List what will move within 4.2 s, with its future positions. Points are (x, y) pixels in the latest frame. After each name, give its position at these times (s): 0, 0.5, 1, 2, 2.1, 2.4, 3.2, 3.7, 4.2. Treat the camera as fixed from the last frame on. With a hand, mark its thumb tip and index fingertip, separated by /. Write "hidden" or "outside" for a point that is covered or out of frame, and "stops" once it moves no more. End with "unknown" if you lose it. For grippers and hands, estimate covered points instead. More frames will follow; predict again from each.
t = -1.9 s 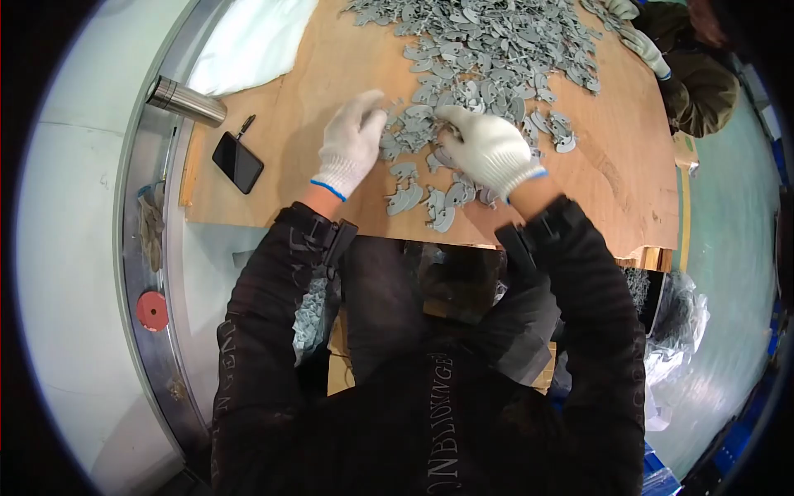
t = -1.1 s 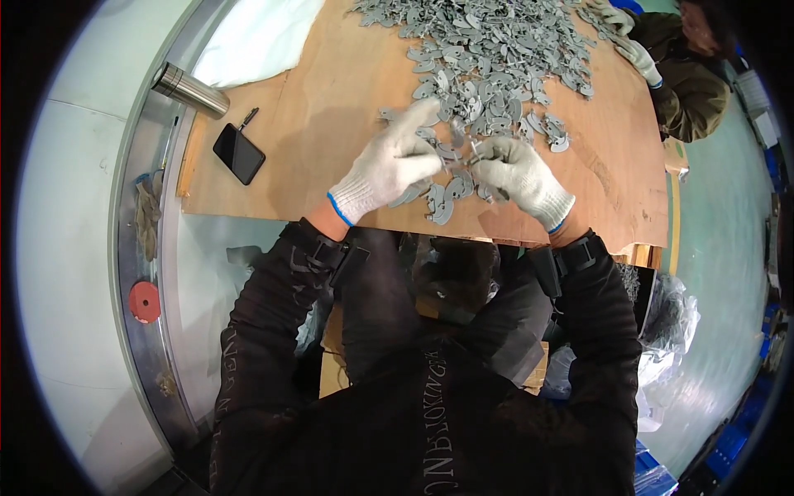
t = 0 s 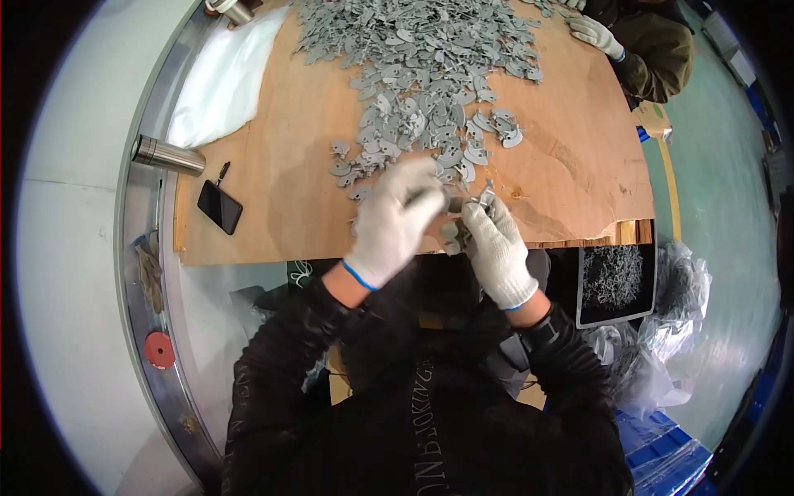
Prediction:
small gray plastic sprue scraps: (478, 201) (517, 253) hidden hidden hidden hidden hidden hidden hidden
bunch of flat gray plastic parts: (398, 211) (398, 211) (398, 211) (398, 211) (398, 211) (424, 198) (433, 209) (436, 212) (445, 206)
left hand: (436, 196)/(431, 169) (504, 275)/(517, 261) (363, 202)/(359, 175) (374, 197)/(374, 186) (371, 197)/(371, 186) (389, 212)/(391, 193) (395, 223)/(397, 206) (405, 203)/(399, 181) (423, 187)/(424, 158)
right hand: (463, 210)/(453, 209) (518, 254)/(517, 250) (645, 283)/(649, 280) (485, 235)/(481, 220) (482, 240)/(478, 224) (465, 224)/(462, 196) (485, 211)/(479, 198) (501, 188)/(491, 162) (499, 179)/(490, 161)

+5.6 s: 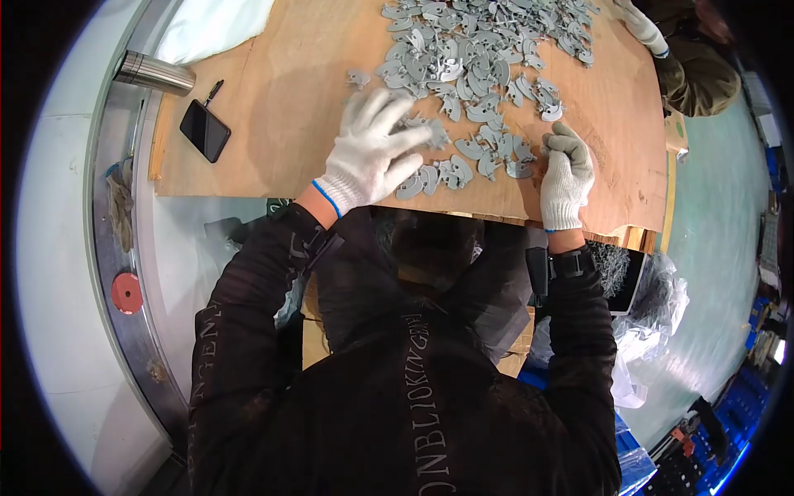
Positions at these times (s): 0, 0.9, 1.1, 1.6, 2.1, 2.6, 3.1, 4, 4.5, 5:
bunch of flat gray plastic parts: (465, 161) (456, 160) (456, 160) (454, 159) (454, 158) (455, 155) (455, 155) (465, 155) (451, 155) (449, 156)
left hand: (404, 143)/(420, 125) (353, 118)/(364, 97) (357, 117)/(368, 100) (372, 127)/(394, 119) (362, 120)/(383, 101) (331, 93)/(338, 63) (348, 86)/(351, 63) (445, 130)/(439, 106) (436, 114)/(434, 94) (418, 110)/(431, 90)
right hand: (554, 148)/(549, 140) (550, 144)/(545, 138) (550, 144)/(545, 139) (548, 146)/(542, 141) (549, 145)/(543, 140) (549, 148)/(543, 142) (548, 146)/(543, 141) (493, 149)/(505, 122) (469, 142)/(498, 110) (471, 145)/(496, 118)

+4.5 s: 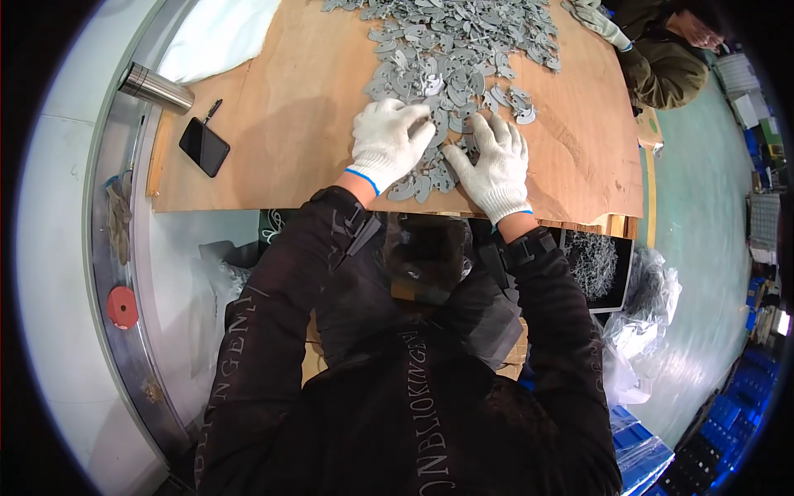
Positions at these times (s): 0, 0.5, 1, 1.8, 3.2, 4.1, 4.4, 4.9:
bunch of flat gray plastic parts: hidden hidden hidden hidden (453, 92) (471, 134) (460, 138) (460, 138)
left hand: (421, 126)/(418, 107) (404, 123)/(416, 104) (411, 132)/(418, 115) (432, 177)/(435, 156) (425, 91)/(414, 63) (443, 151)/(451, 131) (418, 143)/(423, 122) (412, 155)/(425, 138)
right hand: (453, 149)/(477, 118) (455, 152)/(476, 126) (450, 155)/(467, 123) (444, 190)/(445, 158) (491, 120)/(503, 92) (517, 148)/(510, 125) (508, 150)/(494, 138) (530, 181)/(520, 172)

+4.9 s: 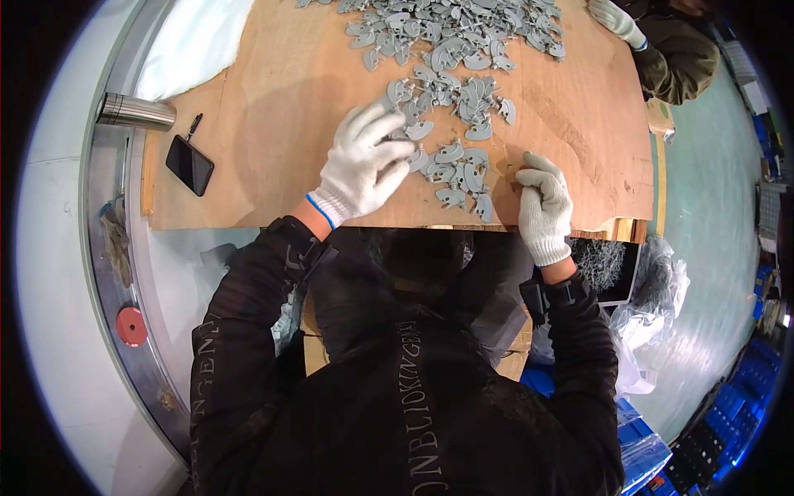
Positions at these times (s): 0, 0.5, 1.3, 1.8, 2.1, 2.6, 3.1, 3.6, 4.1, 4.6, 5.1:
left hand: (401, 163)/(412, 145) (396, 158)/(403, 144) (381, 135)/(388, 120) (388, 141)/(396, 125) (377, 131)/(382, 114) (387, 136)/(393, 115) (390, 133)/(390, 111) (362, 124)/(368, 103) (398, 132)/(398, 103) (428, 136)/(428, 102) (451, 151)/(453, 120)
right hand: (531, 186)/(519, 177) (480, 208)/(476, 193) (515, 169)/(503, 160) (520, 153)/(511, 124) (518, 139)/(507, 110) (531, 144)/(520, 133) (543, 144)/(534, 123) (539, 144)/(530, 125) (523, 143)/(510, 131) (513, 139)/(501, 118) (500, 134)/(490, 114)

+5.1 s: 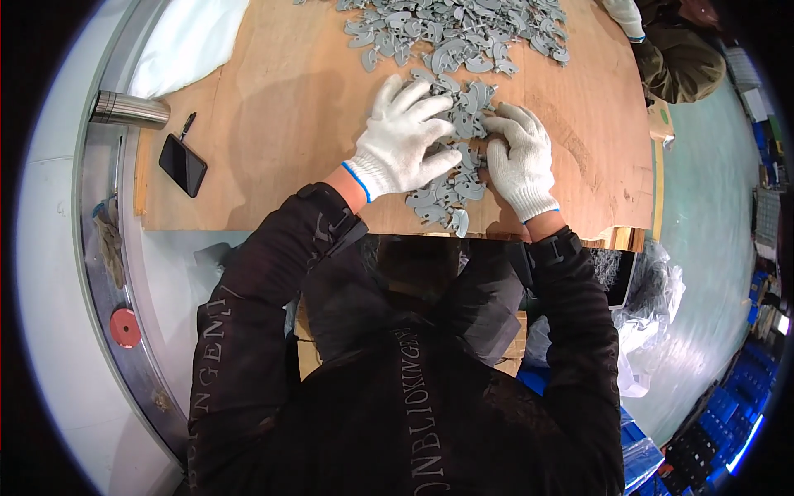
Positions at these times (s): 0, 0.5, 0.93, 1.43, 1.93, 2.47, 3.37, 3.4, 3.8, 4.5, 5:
bunch of flat gray plastic parts: (459, 159) (463, 157) (452, 154) (440, 148) (440, 149) (450, 152) (443, 151) (442, 151) (451, 148) (443, 150) (438, 154)
left hand: (450, 156)/(452, 124) (448, 149)/(448, 128) (413, 112)/(419, 99) (363, 87)/(375, 71) (367, 88)/(382, 71) (429, 122)/(434, 93) (388, 78)/(392, 62) (388, 79)/(393, 63) (416, 89)/(419, 71) (423, 124)/(416, 86) (429, 145)/(424, 109)
right hand: (500, 139)/(490, 119) (508, 137)/(496, 125) (508, 132)/(503, 107) (497, 117)/(499, 82) (505, 116)/(501, 94) (505, 120)/(489, 105) (510, 122)/(497, 94) (510, 122)/(497, 94) (507, 116)/(496, 89) (467, 131)/(489, 102) (445, 154)/(466, 122)

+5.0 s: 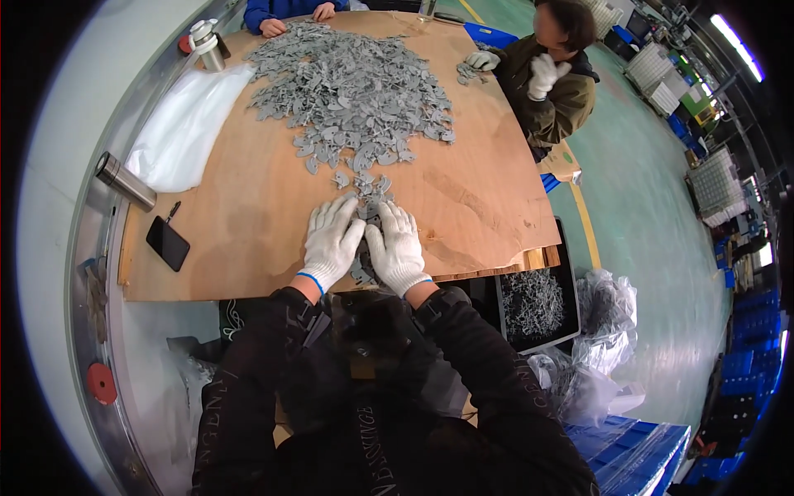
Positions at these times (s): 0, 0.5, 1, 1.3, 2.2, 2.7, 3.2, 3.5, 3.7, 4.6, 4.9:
bunch of flat gray plastic parts: (366, 229) (369, 256) (374, 272) (371, 296) hidden hidden hidden hidden hidden hidden hidden
bunch of flat gray plastic parts: hidden hidden hidden hidden (369, 186) (371, 212) (364, 215) (364, 217) (366, 217) (355, 210) (358, 209)
left hand: (358, 224)/(351, 198) (363, 236)/(368, 221) (362, 247)/(367, 227) (359, 271)/(372, 264) (348, 161)/(347, 145) (353, 219)/(354, 197) (328, 196)/(329, 182) (328, 189)/(327, 175) (334, 190)/(335, 176) (305, 207)/(304, 191) (313, 210)/(306, 189)
right hand: (370, 227)/(383, 202) (377, 233)/(375, 214) (383, 242)/(380, 225) (393, 261)/(382, 254) (393, 162)/(398, 141) (400, 214)/(394, 198) (402, 187)/(397, 174) (395, 182)/(394, 167) (384, 179)/(387, 164) (383, 176)/(383, 157) (399, 172)/(399, 157)

